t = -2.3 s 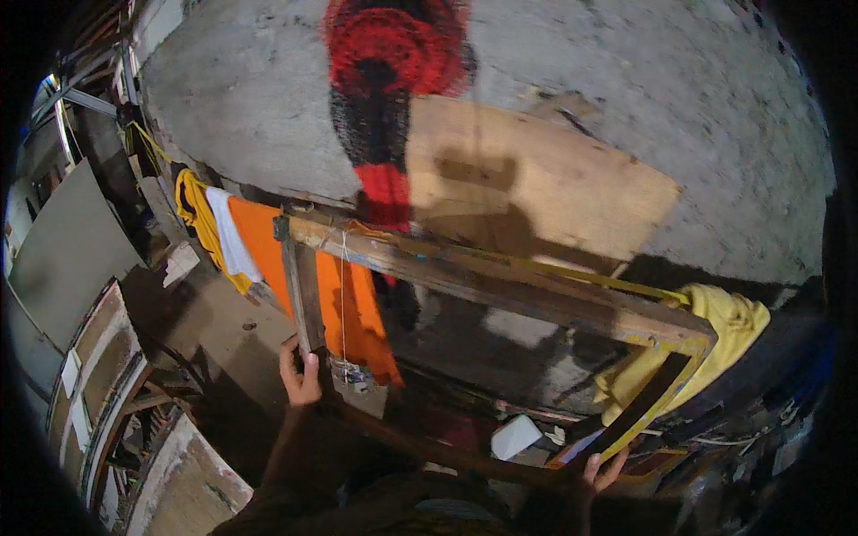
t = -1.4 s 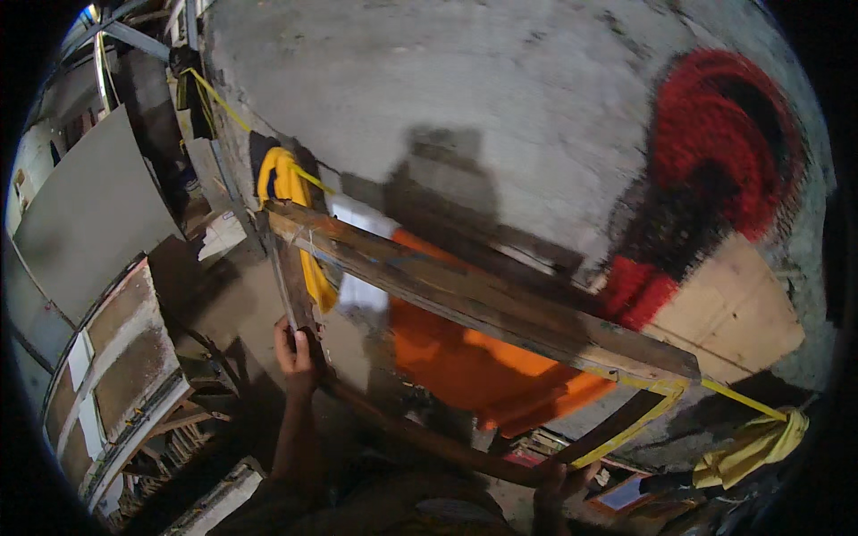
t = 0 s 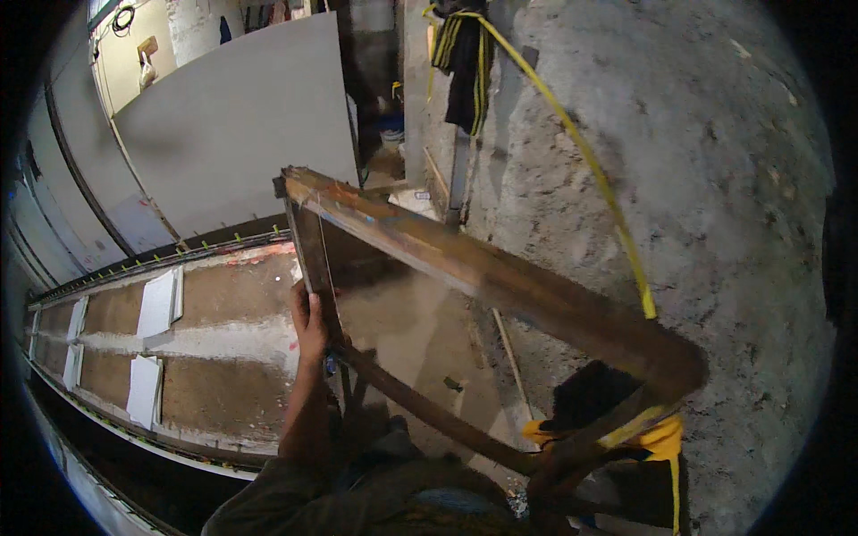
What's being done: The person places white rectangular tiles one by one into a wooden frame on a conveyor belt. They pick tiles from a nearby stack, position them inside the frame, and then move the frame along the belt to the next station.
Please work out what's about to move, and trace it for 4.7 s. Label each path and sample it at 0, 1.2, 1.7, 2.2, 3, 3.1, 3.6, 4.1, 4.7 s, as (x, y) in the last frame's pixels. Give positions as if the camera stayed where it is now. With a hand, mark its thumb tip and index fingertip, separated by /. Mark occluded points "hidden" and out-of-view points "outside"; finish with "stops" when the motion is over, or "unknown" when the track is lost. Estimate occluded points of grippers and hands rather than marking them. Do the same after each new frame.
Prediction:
rectangular wooden frame: (456, 342) (289, 191) (226, 220) (203, 250) (226, 283) (224, 283) (215, 285) (215, 278) (195, 242)
left hand: (313, 292)/(314, 277) (233, 272)/(226, 277) (218, 312)/(214, 319) (251, 314)/(247, 326) (291, 330)/(289, 345) (291, 326)/(290, 342) (267, 302)/(270, 322) (272, 292)/(271, 310) (284, 284)/(282, 292)
right hand: (572, 451)/(587, 440) (367, 153)/(370, 140) (269, 159)/(264, 154) (200, 193)/(193, 195) (186, 236)/(184, 249) (182, 239)/(182, 253) (172, 255)/(173, 271) (159, 244)/(157, 263) (131, 202)/(121, 196)

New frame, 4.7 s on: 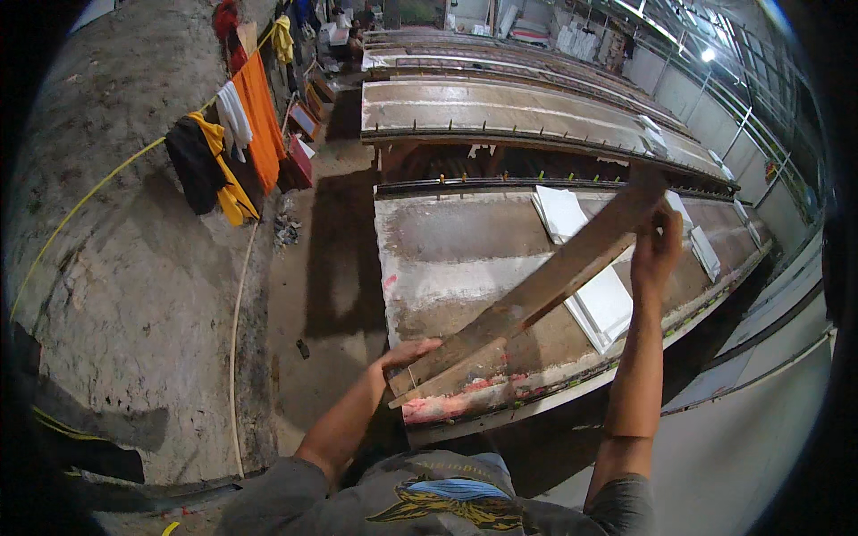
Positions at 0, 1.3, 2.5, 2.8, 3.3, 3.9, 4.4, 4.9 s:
rectangular wooden frame: (536, 295) (491, 250) (473, 326) stops
white rectangular tile: hidden hidden (598, 291) (598, 291) (598, 286) (484, 319) (483, 316) (478, 327)
left hand: (420, 341)/(429, 346) (407, 295)/(398, 290) (408, 339)/(402, 342) (405, 343)/(401, 345) (398, 346)/(392, 345) (415, 345)/(403, 335) (432, 345)/(426, 336) (440, 349)/(432, 340)
right hand: (636, 214)/(648, 196) (564, 276)/(571, 265) (532, 319)/(538, 315) (532, 320)/(540, 314) (579, 308)/(588, 290) (520, 318)/(511, 304) (518, 312)/(525, 301) (509, 308)/(508, 295)

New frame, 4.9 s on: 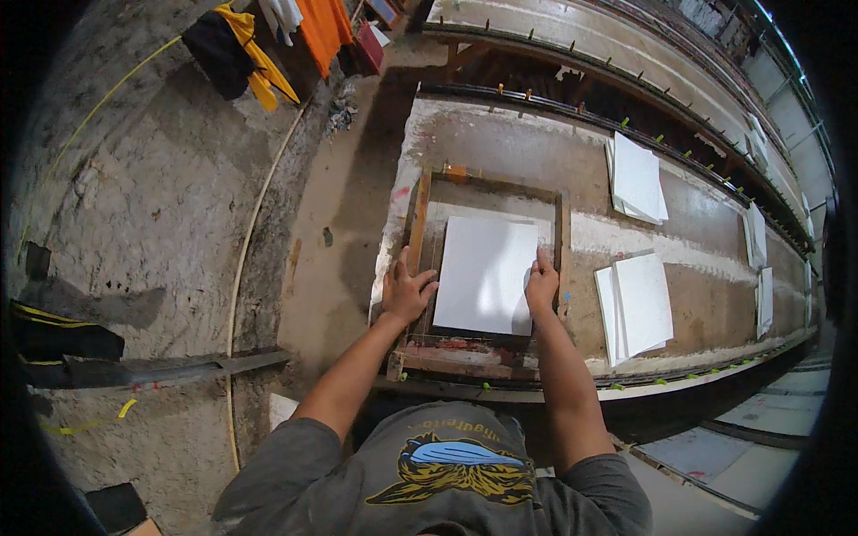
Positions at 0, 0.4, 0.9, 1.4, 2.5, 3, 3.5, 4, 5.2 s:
stack of white tiles: (635, 306) (635, 306) (635, 306) (635, 306) (639, 302) (618, 307) (647, 217) (645, 175) (647, 162)
left hand: (435, 285)/(431, 272) (436, 293)/(431, 273) (434, 297)/(432, 273) (435, 294)/(428, 268) (511, 307)/(502, 282) (602, 323)/(578, 321) (610, 263)/(594, 260) (504, 279)/(493, 276) (621, 182)/(600, 180)
right hand: (535, 263)/(539, 247) (527, 274)/(530, 255) (514, 275)/(527, 255) (500, 276)/(512, 255) (620, 291)/(642, 284) (623, 319)/(639, 311) (651, 241)/(660, 241) (586, 253)/(590, 248) (643, 189)/(643, 194)

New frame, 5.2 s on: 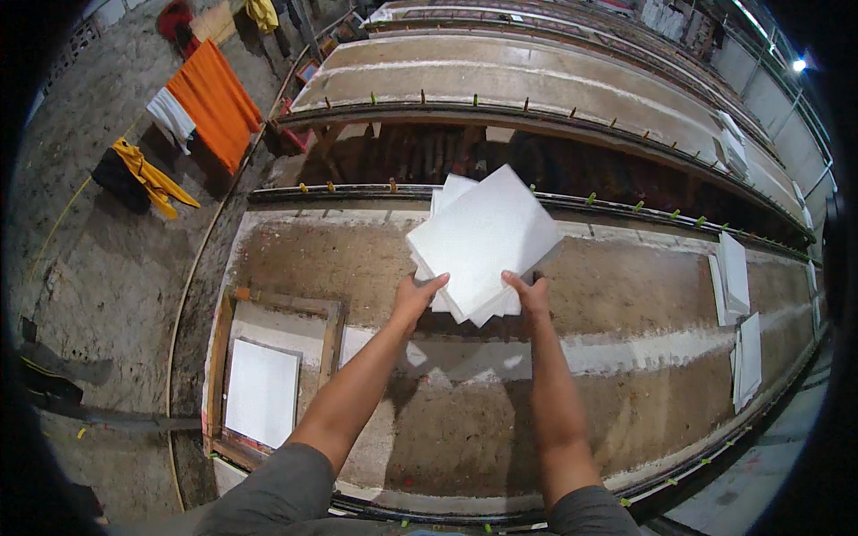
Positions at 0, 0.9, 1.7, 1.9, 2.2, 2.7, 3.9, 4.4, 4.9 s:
rectangular wooden frame: (272, 375) (272, 375) (275, 381) (278, 374) (352, 376) (414, 397) (413, 412) stops
white rectangular tile: hidden hidden hidden hidden hidden (486, 220) (500, 208) (494, 207) (500, 202)
stack of white tiles: (484, 241) (493, 214) stops
stack of white tiles: (473, 261) (479, 229) stops
left hand: (445, 277)/(430, 273) (251, 370)/(236, 358) (220, 379)/(212, 368) (216, 380)/(209, 367) (271, 399)/(264, 382) (331, 424)/(320, 408) (352, 414)/(321, 385) stops
right hand: (503, 273)/(524, 272) (337, 422)/(364, 396) (333, 426)/(354, 406) (349, 421)/(368, 398) (444, 424)/(473, 394) (491, 435)/(514, 409) (476, 266)/(491, 273) (472, 253)/(502, 267) (483, 244)/(504, 253)

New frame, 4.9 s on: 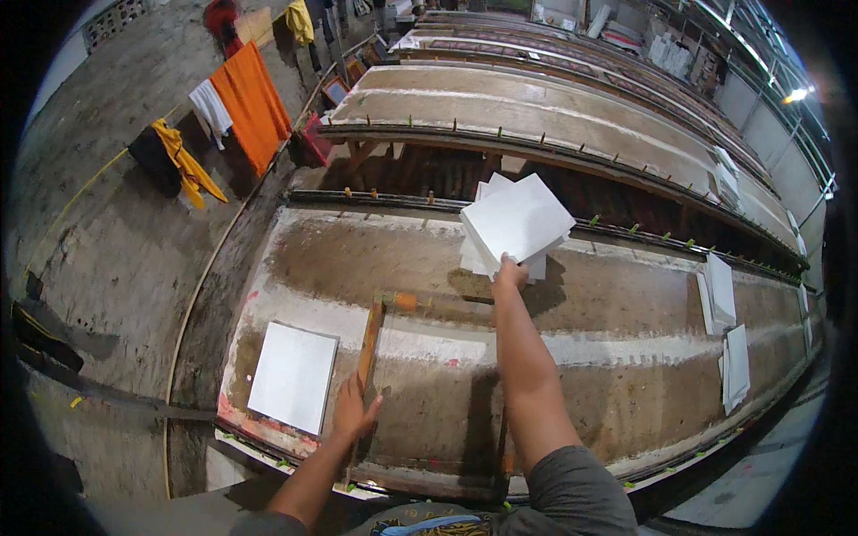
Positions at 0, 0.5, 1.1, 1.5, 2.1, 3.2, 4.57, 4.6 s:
white rectangular tile: (519, 218) (437, 376) (428, 396) (421, 403) (419, 403) (425, 400) (417, 404) (417, 404)
left hand: (379, 400)/(351, 372) (377, 393)/(373, 379) (394, 408)/(380, 402) (392, 411)/(378, 407) (391, 414)/(377, 411) (427, 410)/(414, 378) (360, 414)/(347, 411) (360, 415)/(347, 412)
right hand: (501, 255)/(518, 264) (472, 408)/(477, 405) (462, 411)/(480, 397) (459, 422)/(471, 405) (459, 421)/(470, 404) (428, 396)/(443, 369) (504, 442)/(524, 418) (505, 443)/(526, 418)

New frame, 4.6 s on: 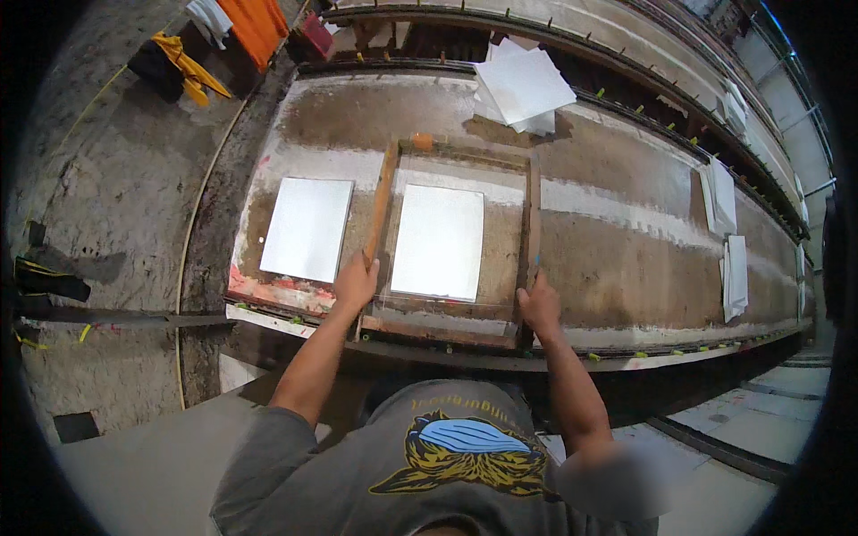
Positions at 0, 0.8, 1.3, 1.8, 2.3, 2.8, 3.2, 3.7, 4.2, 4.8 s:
rectangular wooden frame: (453, 240) (569, 234) (575, 250) (578, 256) (583, 254) stops
white rectangular tile: (527, 86) (527, 86) (527, 86) (527, 86) (527, 86) (527, 86) (532, 88) (589, 193) (571, 259) (568, 262)
left hand: (376, 261)/(362, 261) (503, 264)/(485, 257) (513, 278)/(494, 274) (513, 286)/(496, 280) (512, 279)/(492, 269) (487, 145)/(478, 147) (511, 120)/(508, 130) (533, 216)/(524, 212) (535, 275)/(519, 266) (532, 280)/(517, 276)
right hand: (522, 292)/(542, 268) (617, 285)/(631, 265) (617, 299)/(630, 279) (615, 303)/(630, 282) (616, 293)/(633, 274) (538, 173)/(546, 160) (535, 146)/(540, 147) (610, 206)/(620, 195) (583, 262)/(592, 245) (580, 266)/(592, 249)

